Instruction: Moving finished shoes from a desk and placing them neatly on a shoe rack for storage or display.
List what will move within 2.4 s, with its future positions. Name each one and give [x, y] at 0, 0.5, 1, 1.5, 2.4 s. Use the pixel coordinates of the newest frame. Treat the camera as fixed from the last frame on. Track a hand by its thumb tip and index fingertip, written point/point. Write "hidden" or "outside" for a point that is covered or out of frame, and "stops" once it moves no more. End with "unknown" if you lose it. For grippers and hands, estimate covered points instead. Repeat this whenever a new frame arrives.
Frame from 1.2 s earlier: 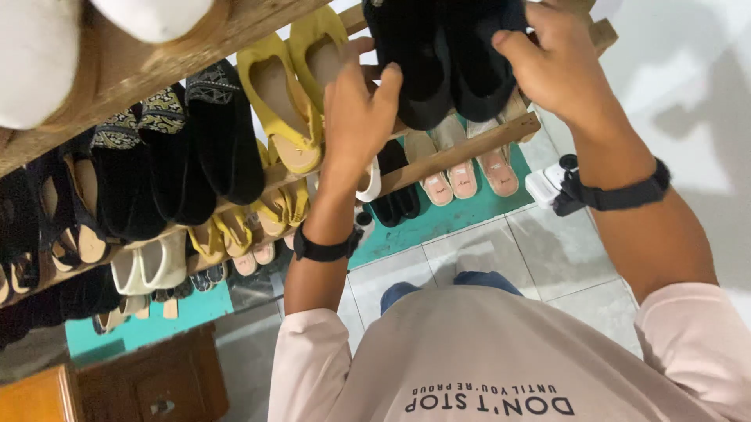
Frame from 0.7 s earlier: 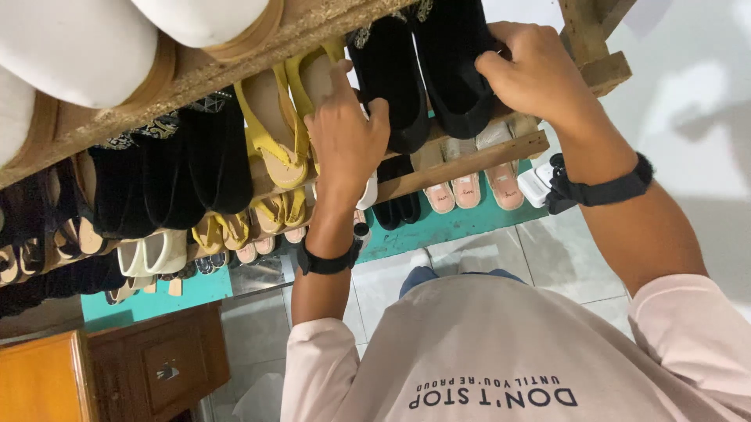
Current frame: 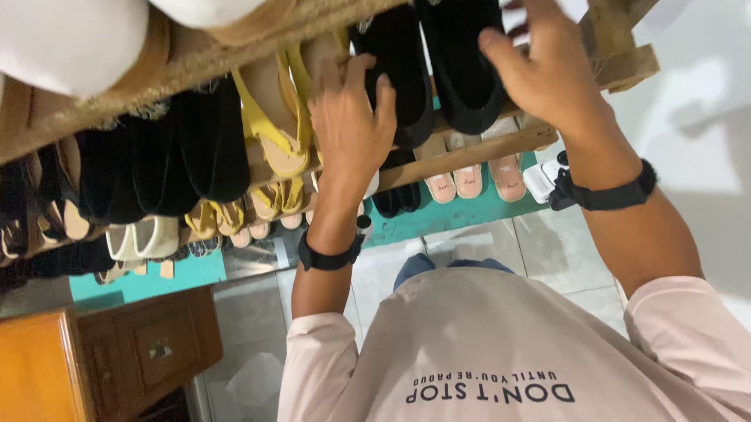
pair of black embroidered flat shoes: [429, 61] [432, 83] [383, 138] hidden hidden
left hand: [382, 83]/[370, 60] [425, 104]/[405, 90] [284, 216]/[271, 205] outside/[111, 420] outside
right hand: [487, 39]/[500, 10] [471, 81]/[474, 46] [404, 180]/[404, 155] [173, 335]/[177, 335] outside

